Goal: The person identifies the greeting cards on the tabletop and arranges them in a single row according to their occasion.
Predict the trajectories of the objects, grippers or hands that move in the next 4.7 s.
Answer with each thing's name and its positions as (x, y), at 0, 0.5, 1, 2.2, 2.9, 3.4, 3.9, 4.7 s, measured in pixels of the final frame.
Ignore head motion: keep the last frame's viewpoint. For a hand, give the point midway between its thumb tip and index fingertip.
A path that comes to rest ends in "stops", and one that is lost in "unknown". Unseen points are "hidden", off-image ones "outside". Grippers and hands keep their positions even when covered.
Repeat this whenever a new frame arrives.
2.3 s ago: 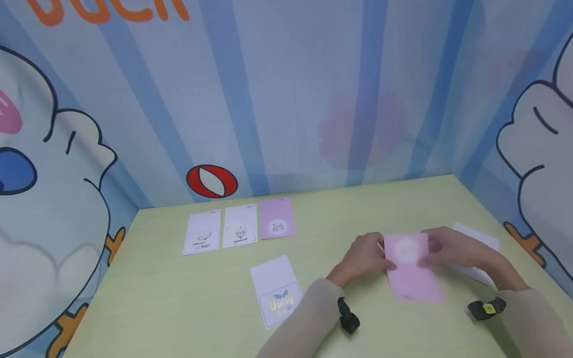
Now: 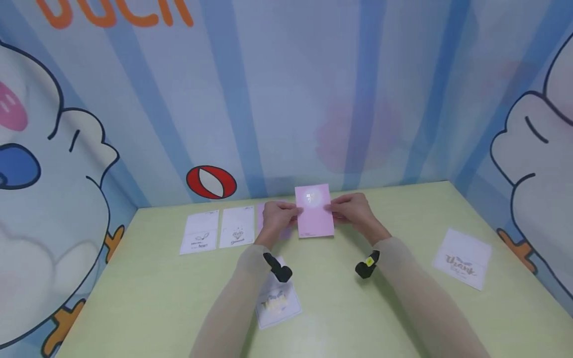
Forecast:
left hand: (299, 207) (297, 207) (293, 213) (296, 202) (285, 228) (262, 267) (263, 281) (263, 280)
right hand: (324, 204) (322, 205) (319, 210) (322, 207) (300, 223) (280, 255) (273, 273) (271, 274)

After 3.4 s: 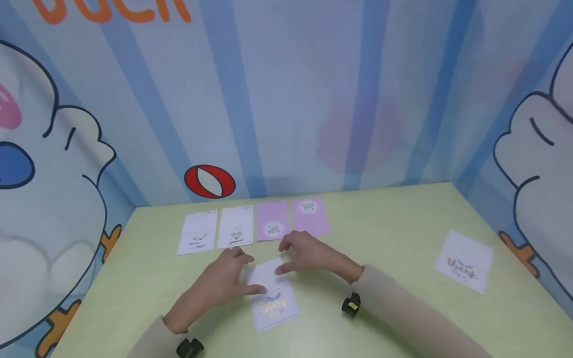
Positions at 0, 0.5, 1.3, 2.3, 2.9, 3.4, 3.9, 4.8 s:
white thank-you card with gold lettering: (272, 293) (270, 294) (271, 296) (270, 297) (271, 292) (282, 261) (308, 227) (339, 205)
left hand: (261, 268) (261, 282) (262, 281) (262, 283) (259, 276) (269, 252) (292, 221) (320, 199)
right hand: (279, 256) (272, 274) (270, 275) (274, 275) (285, 277) (296, 251) (320, 217) (347, 197)

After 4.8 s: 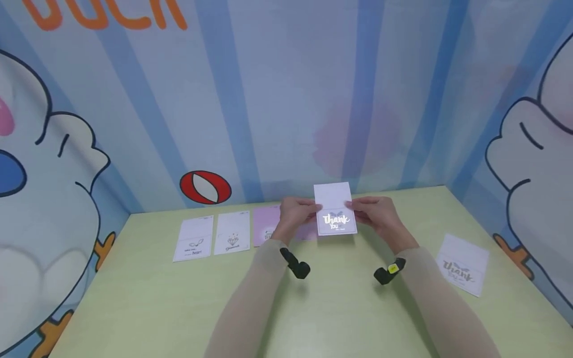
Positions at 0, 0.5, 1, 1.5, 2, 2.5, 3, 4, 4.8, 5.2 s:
white thank-you card with gold lettering: (335, 209) (346, 211) (349, 213) (352, 216) stops
white thank-you card with gold lettering: (463, 264) (463, 264) (463, 264) (463, 264) (463, 264) (463, 264) (463, 264) (459, 264) (449, 287) (448, 288)
left hand: (317, 204) (326, 207) (326, 213) (323, 213) (325, 217) (335, 204) (380, 222) (433, 248) (430, 265) (428, 268)
right hand: (344, 200) (351, 203) (352, 208) (352, 211) (354, 216) (362, 214) (399, 225) (444, 250) (426, 258) (426, 260)

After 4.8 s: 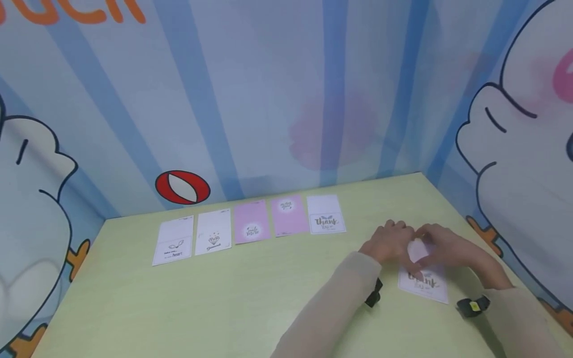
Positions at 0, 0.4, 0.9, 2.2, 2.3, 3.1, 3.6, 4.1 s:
white thank-you card with gold lettering: (424, 271) (423, 271) (423, 270) (384, 227) (381, 225) (364, 208) stops
left hand: (408, 251) (406, 253) (404, 254) (364, 225) (361, 222) (343, 210) stops
right hand: (404, 245) (404, 246) (408, 249) (388, 220) (385, 216) (369, 202) stops

